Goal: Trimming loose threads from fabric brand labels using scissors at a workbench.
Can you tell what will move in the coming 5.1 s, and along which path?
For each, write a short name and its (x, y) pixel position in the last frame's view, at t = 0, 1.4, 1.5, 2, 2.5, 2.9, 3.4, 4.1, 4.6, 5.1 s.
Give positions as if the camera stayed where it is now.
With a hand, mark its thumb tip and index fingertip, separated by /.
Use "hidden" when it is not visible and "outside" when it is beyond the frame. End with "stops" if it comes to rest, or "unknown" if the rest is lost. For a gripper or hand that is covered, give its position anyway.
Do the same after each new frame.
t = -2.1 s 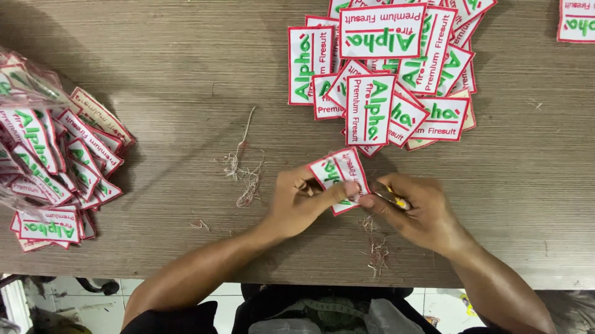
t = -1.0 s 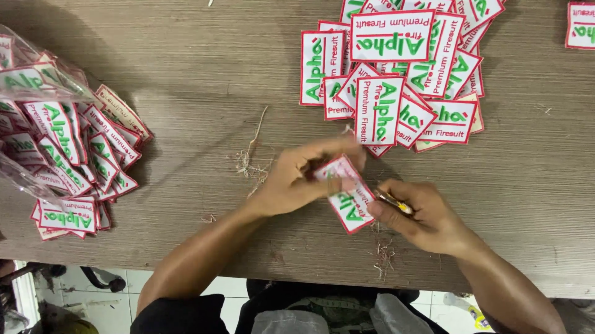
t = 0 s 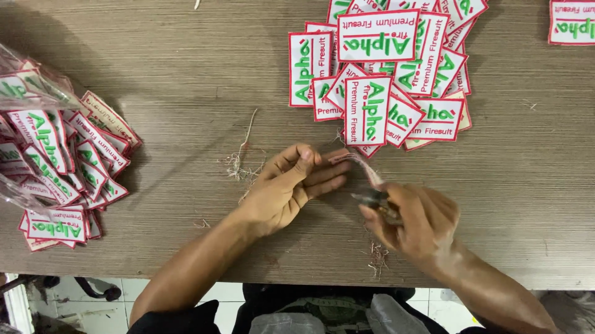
white fabric label with red border and green Alpha logo: (363, 170) (368, 192) (365, 192) (361, 186) (353, 180) (355, 177) (338, 209) (349, 198) stops
yellow-handled thread snips: (381, 204) (402, 190) (400, 193) (395, 191) (367, 188) (367, 187) (382, 188) (386, 188) (377, 183) (373, 191)
left hand: (312, 148)/(318, 163) (340, 189)/(346, 177) (337, 179)/(341, 172) (336, 174)/(341, 177) (330, 174)/(336, 177) (329, 173)/(336, 175) (327, 168)/(333, 170) (337, 188)/(343, 178) stops
right hand: (364, 204)/(382, 183) (378, 177)/(386, 191) (377, 180)/(386, 192) (369, 186)/(391, 171) (360, 190)/(374, 184) (357, 193)/(372, 192) (355, 203)/(358, 169) (363, 202)/(382, 171) (365, 190)/(380, 188) (361, 194)/(379, 190)

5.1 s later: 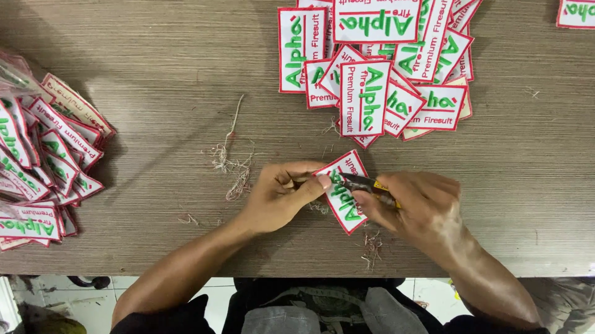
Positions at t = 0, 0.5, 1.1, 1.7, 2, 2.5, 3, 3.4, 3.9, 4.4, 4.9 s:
white fabric label with red border and green Alpha logo: (345, 192) (347, 201) (346, 205) (364, 181) (361, 184) (367, 173) (362, 166) (356, 163) (380, 164) (375, 166) (361, 160)
yellow-handled thread snips: (372, 186) (378, 187) (372, 187) (396, 180) (392, 178) (388, 184) (385, 182) (383, 174) (450, 172) (442, 190) (414, 181)
left hand: (332, 182)/(340, 171) (331, 186)/(340, 179) (334, 188)/(345, 181) (335, 185)/(350, 182) (344, 212)/(354, 213) (340, 185)/(347, 187) (333, 185)/(341, 186) (334, 192)/(342, 195) (301, 172)/(313, 166) (317, 163)/(325, 153) (342, 185)/(341, 172)
right hand: (359, 189)/(378, 185) (363, 196)/(381, 190) (364, 187)/(380, 194) (376, 175)/(388, 191) (372, 176)/(383, 182) (379, 179)/(396, 167) (378, 182)/(396, 182) (368, 181)/(392, 176) (390, 169)/(421, 187) (384, 173)/(415, 197) (366, 177)/(397, 188)

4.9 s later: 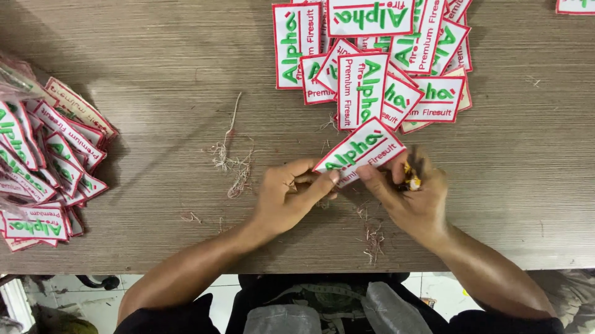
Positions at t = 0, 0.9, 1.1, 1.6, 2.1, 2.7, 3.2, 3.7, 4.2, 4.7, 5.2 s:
white fabric label with red border and green Alpha logo: (359, 154) (348, 162) (350, 162) (359, 151) (352, 144) (354, 147) (353, 166) (355, 191) (357, 191) (358, 179) (347, 181)
yellow-handled thread snips: (413, 173) (363, 183) (395, 173) (422, 154) (399, 175) (364, 178) (366, 180) (375, 182) (374, 180) (385, 170) (372, 182)
left hand: (340, 180)/(339, 167) (328, 180)/(335, 175) (327, 181)/(335, 174) (278, 135)/(293, 128) (326, 173)/(329, 162) (328, 178)/(332, 168) (334, 189)/(338, 182) (334, 179)/(340, 177) (333, 186)/(339, 177) (333, 182)/(340, 173) (331, 177)/(338, 168)
right hand: (365, 171)/(396, 181) (354, 182)/(365, 172) (371, 180)/(392, 164) (390, 152)/(392, 158) (387, 190)/(406, 165) (353, 180)/(370, 166) (359, 189)/(377, 170) (352, 186)/(355, 184) (356, 183)/(358, 190) (380, 184)/(384, 147) (359, 186)/(376, 175)

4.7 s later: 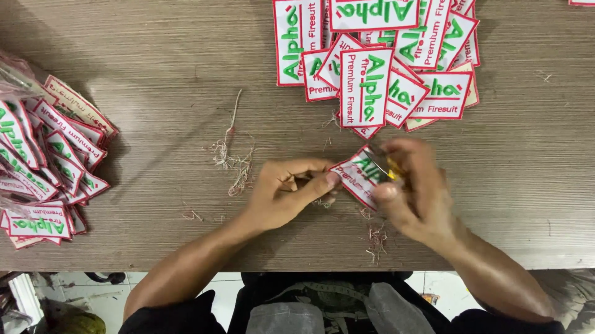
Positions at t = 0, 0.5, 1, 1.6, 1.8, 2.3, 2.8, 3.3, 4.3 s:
white fabric label with red border and green Alpha logo: (361, 178) (349, 180) (351, 188) (330, 190) (331, 199) (339, 197) (344, 202) (346, 205) (354, 190)
yellow-handled thread snips: (389, 169) (375, 181) (387, 183) (376, 182) (374, 183) (372, 186) (391, 183) (391, 179) (403, 154)
left hand: (335, 182)/(342, 173) (333, 176)/(339, 168) (332, 179)/(338, 171) (330, 175)/(339, 168) (334, 184)/(342, 178) (331, 181)/(340, 180) (339, 184)/(349, 186) (347, 186)/(354, 187) (326, 315)/(351, 314)
right hand: (383, 183)/(387, 145) (362, 185)/(379, 174) (375, 183)/(392, 181) (363, 187)/(384, 175) (359, 184)/(380, 174) (359, 189)/(380, 177) (358, 185)/(367, 165) (360, 194)/(358, 170) (382, 154)/(384, 165)

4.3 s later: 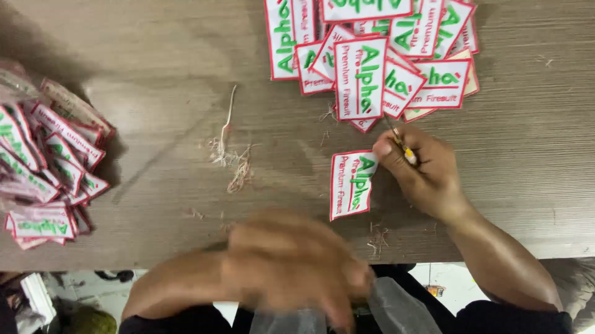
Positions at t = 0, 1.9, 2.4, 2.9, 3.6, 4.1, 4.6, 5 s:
white fabric label with red border and green Alpha logo: (353, 184) (358, 177) (327, 182) (365, 169) (352, 145) (357, 147) (354, 153) (354, 153)
yellow-handled thread snips: (403, 146) (413, 141) (374, 145) (437, 143) (406, 146) (395, 146) (388, 153) (401, 150)
right hand: (380, 146)/(383, 157) (390, 139)/(387, 153) (356, 147)/(358, 159) (408, 137)/(402, 152) (396, 149)/(406, 129) (380, 148)/(397, 136) (379, 154)/(387, 147) (382, 158)/(391, 143)

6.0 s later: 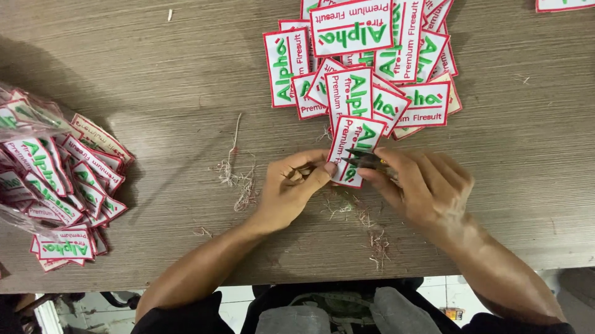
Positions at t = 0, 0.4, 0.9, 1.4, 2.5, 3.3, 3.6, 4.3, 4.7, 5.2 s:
white fabric label with red border and green Alpha logo: (354, 152) (354, 156) (353, 160) (353, 159) (377, 138) (380, 148) (363, 172) (344, 189) (352, 197) (334, 177)
yellow-handled thread snips: (374, 161) (371, 164) (372, 165) (398, 161) (433, 137) (436, 145) (415, 156) (385, 177) (398, 177) (389, 163)
left hand: (334, 168)/(337, 153) (336, 171)/(340, 161) (335, 170)/(338, 161) (340, 169)/(342, 161) (368, 263)/(379, 237) (330, 177)/(337, 183) (350, 190)/(359, 180) (346, 180)/(349, 179) (353, 187)/(353, 192) (337, 170)/(337, 152)
right hand: (366, 166)/(379, 146) (362, 167)/(376, 151) (366, 169)/(374, 154) (375, 166)/(392, 144) (401, 130)/(401, 143) (405, 135)/(402, 159) (390, 157)/(395, 176) (371, 180)/(387, 170) (367, 192)/(378, 153) (382, 171)/(392, 149)

